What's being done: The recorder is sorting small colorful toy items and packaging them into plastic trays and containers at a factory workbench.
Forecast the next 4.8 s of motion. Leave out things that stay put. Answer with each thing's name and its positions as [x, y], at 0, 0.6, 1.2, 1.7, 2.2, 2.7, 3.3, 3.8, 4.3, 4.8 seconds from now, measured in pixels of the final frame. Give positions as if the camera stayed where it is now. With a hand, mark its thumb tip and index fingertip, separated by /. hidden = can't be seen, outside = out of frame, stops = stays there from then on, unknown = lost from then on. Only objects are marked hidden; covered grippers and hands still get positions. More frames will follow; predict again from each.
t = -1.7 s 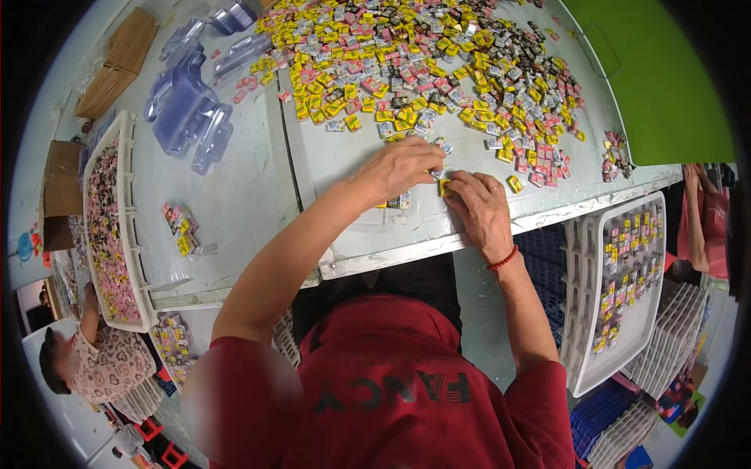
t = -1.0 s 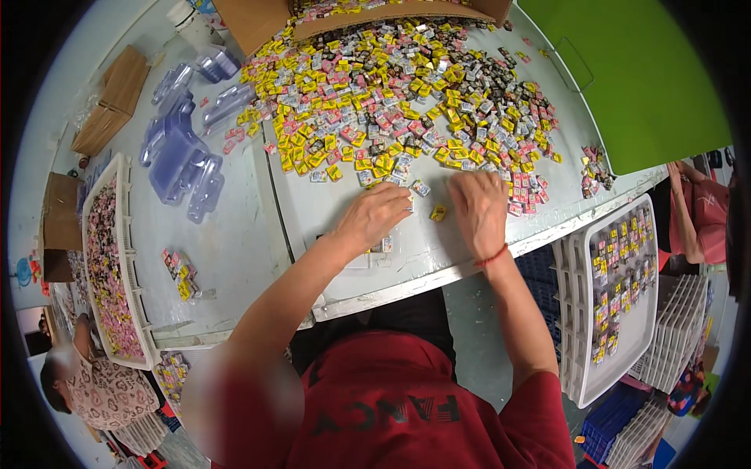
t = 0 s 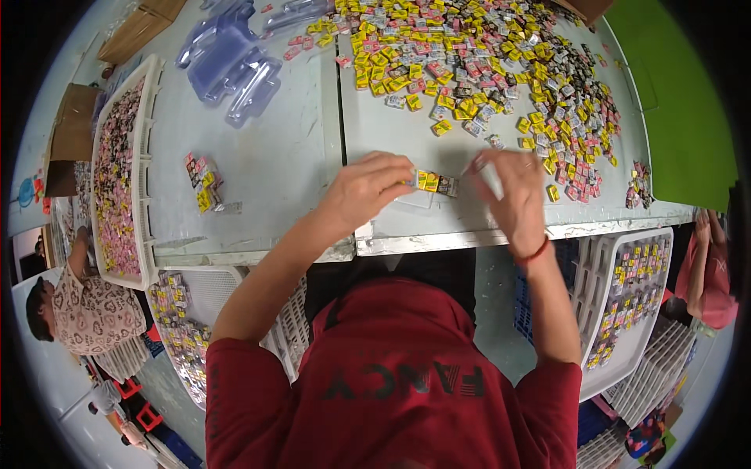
clear blister tray with colorful toy blocks: [422, 184] [422, 184] [422, 184] [422, 179] [426, 186] [426, 184] [424, 183] [422, 178] [415, 175] [401, 158]
left hand: [408, 189]/[406, 177] [411, 208]/[417, 197] [407, 223]/[417, 196] [416, 237]/[423, 181] [419, 222]/[426, 174] [419, 219]/[428, 174] [435, 226]/[443, 177] [415, 166]/[419, 155] [406, 162]/[401, 164] [366, 149]/[366, 149]
right hand: [483, 170]/[483, 156] [437, 213]/[431, 200] [432, 225]/[428, 201] [416, 233]/[432, 180] [450, 219]/[466, 180] [437, 222]/[455, 181] [439, 224]/[455, 184] [466, 199]/[480, 171] [412, 212]/[429, 174] [428, 205]/[438, 165]

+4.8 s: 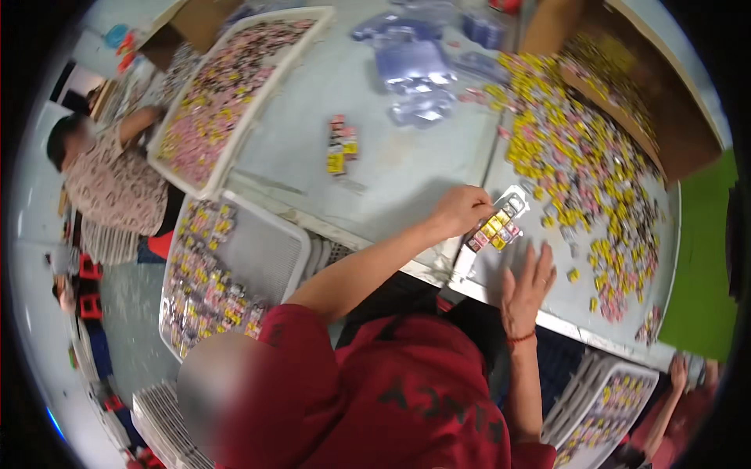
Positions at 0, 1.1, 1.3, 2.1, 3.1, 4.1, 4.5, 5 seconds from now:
clear blister tray with colorful toy blocks: [495, 225] [353, 142] [354, 143] [347, 142] [277, 229] [246, 248] [234, 246] [228, 240]
stack of filled blister trays: [340, 145] [340, 145] [339, 149] [319, 154] [265, 241] [245, 250] [234, 248] [229, 243]
left hand: [481, 205]/[478, 205] [315, 133]/[328, 147] [314, 132]/[332, 148] [298, 136]/[339, 149] [272, 215]/[286, 210] [245, 244]/[244, 246] [222, 253]/[222, 250] [223, 229]/[221, 222]
right hand: [505, 270]/[528, 243] [365, 129]/[381, 132] [360, 129]/[378, 138] [370, 125]/[366, 131] [293, 213]/[296, 207] [260, 247]/[263, 244] [255, 243]/[260, 239] [261, 263]/[271, 252]

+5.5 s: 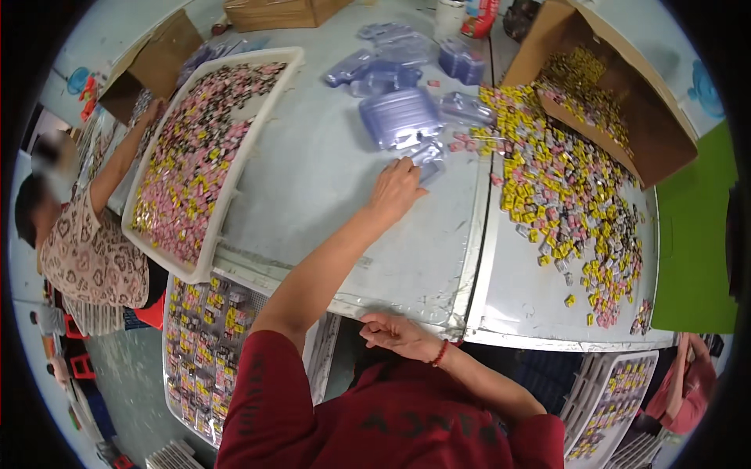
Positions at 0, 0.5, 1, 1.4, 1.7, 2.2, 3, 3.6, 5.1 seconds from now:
empty clear blister tray: [425, 164] [420, 162] [505, 298] [522, 292] stops
pile of small colorful toy blocks: [563, 193] [563, 193] [563, 193] [563, 193] [576, 211] [569, 207] [568, 207] [557, 213] [558, 206]
left hand: [421, 187]/[417, 179] [417, 176]/[414, 177] [493, 286]/[501, 279] [528, 277]/[538, 260] [527, 243]/[540, 228] [549, 182]/[555, 170] [545, 183]/[540, 178] [536, 166]/[540, 161] [534, 171]/[539, 159]
right hand: [368, 340]/[357, 324] [392, 355]/[383, 337] [518, 311]/[510, 304] [567, 281]/[573, 271] [555, 249]/[564, 234] [570, 190]/[582, 174] [585, 217]/[589, 213] [575, 184]/[575, 176] [560, 186]/[560, 175]

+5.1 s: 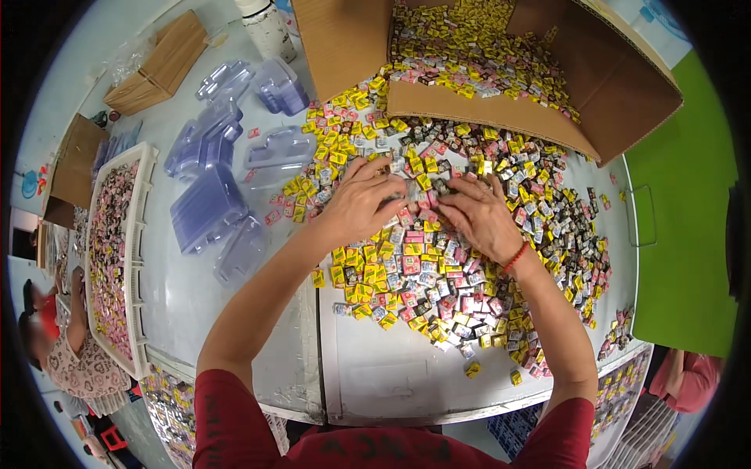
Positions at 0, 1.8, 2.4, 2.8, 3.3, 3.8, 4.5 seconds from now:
pile of small colorful toy blocks: [452, 234] [451, 249] [464, 239] [471, 247] stops
left hand: [397, 202]/[402, 181] [426, 161]/[437, 156] [413, 166]/[416, 149] [380, 186]/[381, 164] [368, 384]/[359, 352] [353, 354]/[337, 327] [375, 375]/[368, 354]
right hand: [446, 209]/[447, 191] [481, 152]/[479, 137] [415, 238]/[429, 196] [497, 274]/[501, 257] [437, 363]/[480, 335] [470, 359]/[509, 342] [470, 363]/[508, 346]

